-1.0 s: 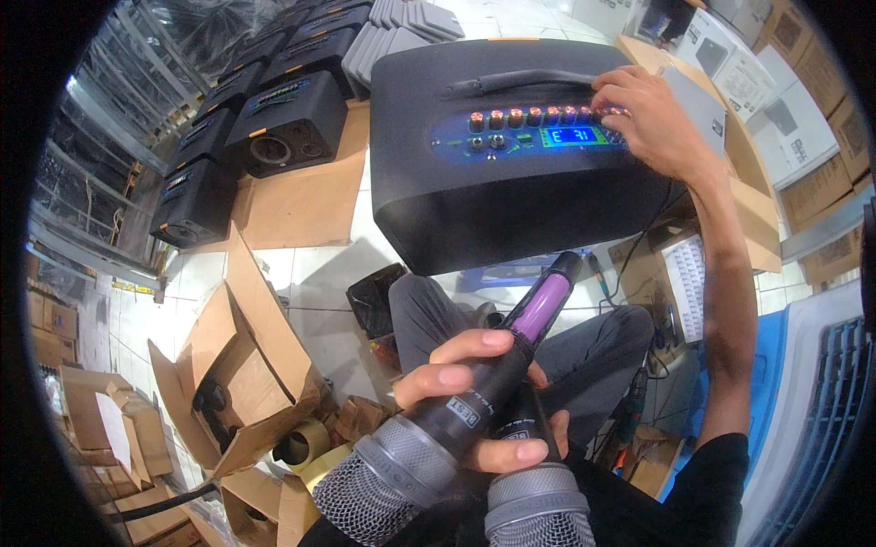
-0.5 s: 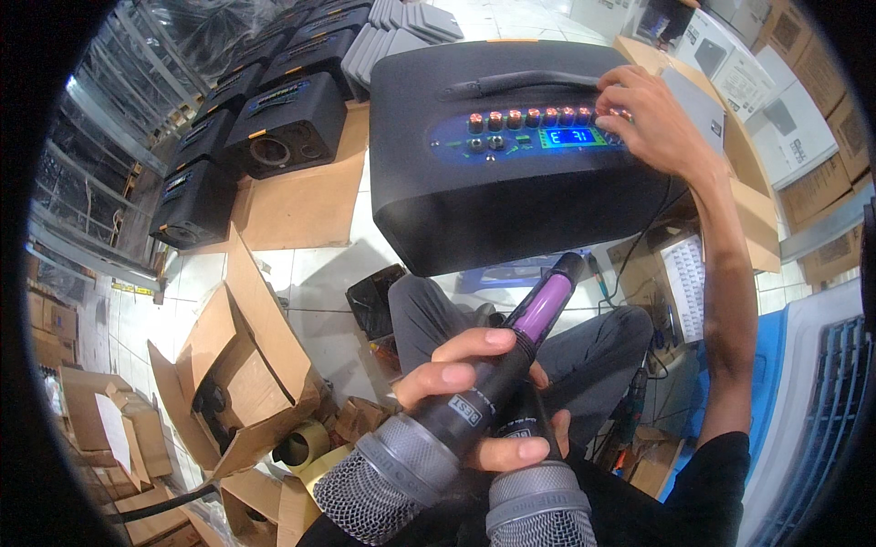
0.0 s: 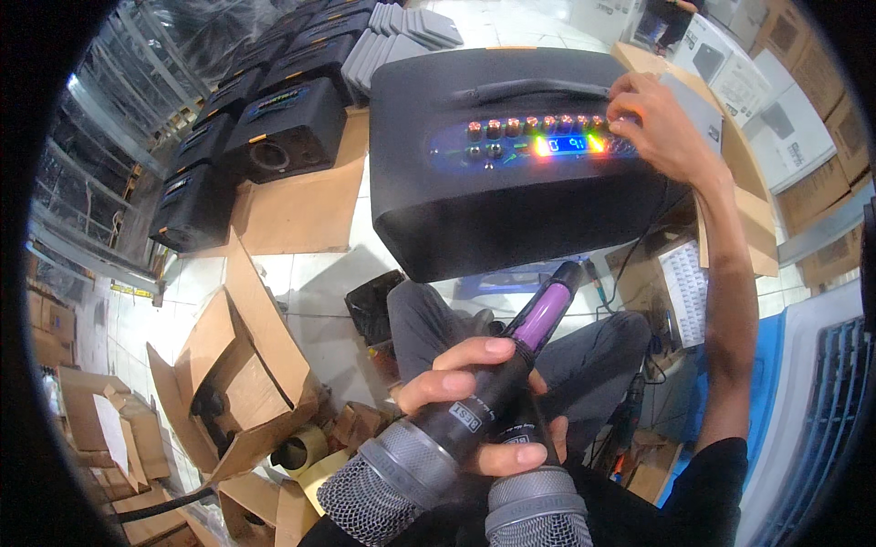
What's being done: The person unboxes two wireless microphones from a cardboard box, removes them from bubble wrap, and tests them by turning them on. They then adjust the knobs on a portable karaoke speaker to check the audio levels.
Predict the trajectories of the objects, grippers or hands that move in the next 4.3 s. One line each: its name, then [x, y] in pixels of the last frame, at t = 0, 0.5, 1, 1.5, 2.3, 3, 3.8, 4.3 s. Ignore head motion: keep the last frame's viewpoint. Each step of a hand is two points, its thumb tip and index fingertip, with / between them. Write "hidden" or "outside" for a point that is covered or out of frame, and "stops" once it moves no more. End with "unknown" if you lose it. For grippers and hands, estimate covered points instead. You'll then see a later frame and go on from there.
pair of black wireless microphones: [482, 432] [477, 429] [478, 430] [478, 432] [482, 430] [481, 431] [503, 404] [521, 431]
left hand: [523, 468]/[464, 373] [534, 464]/[465, 372] [532, 467]/[464, 370] [536, 469]/[465, 375] [535, 467]/[474, 373] [526, 463]/[467, 373] [522, 426]/[527, 399] [523, 441]/[526, 416]
right hand: [617, 122]/[620, 118] [619, 123]/[618, 116] [617, 123]/[615, 115] [615, 122]/[614, 113] [609, 121]/[604, 113] [600, 119]/[596, 106] [668, 121]/[667, 109] [617, 126]/[616, 109]

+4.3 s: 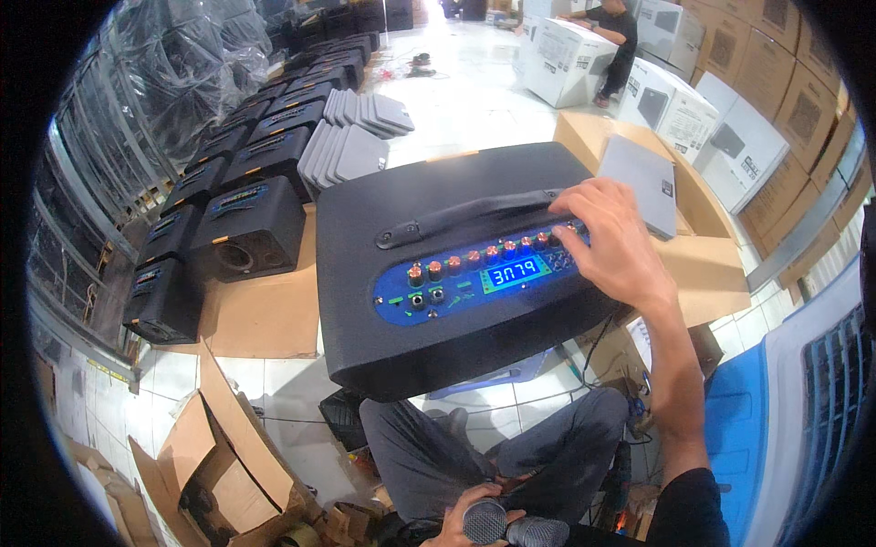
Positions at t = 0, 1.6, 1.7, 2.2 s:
pair of black wireless microphones: [506, 522] [449, 477] [450, 476] [447, 466]
left hand: [511, 530]/[509, 509] [489, 494]/[433, 430] [489, 492]/[433, 428] [481, 477]/[428, 418]
right hand: [564, 234]/[562, 215] [505, 268]/[504, 250] stops

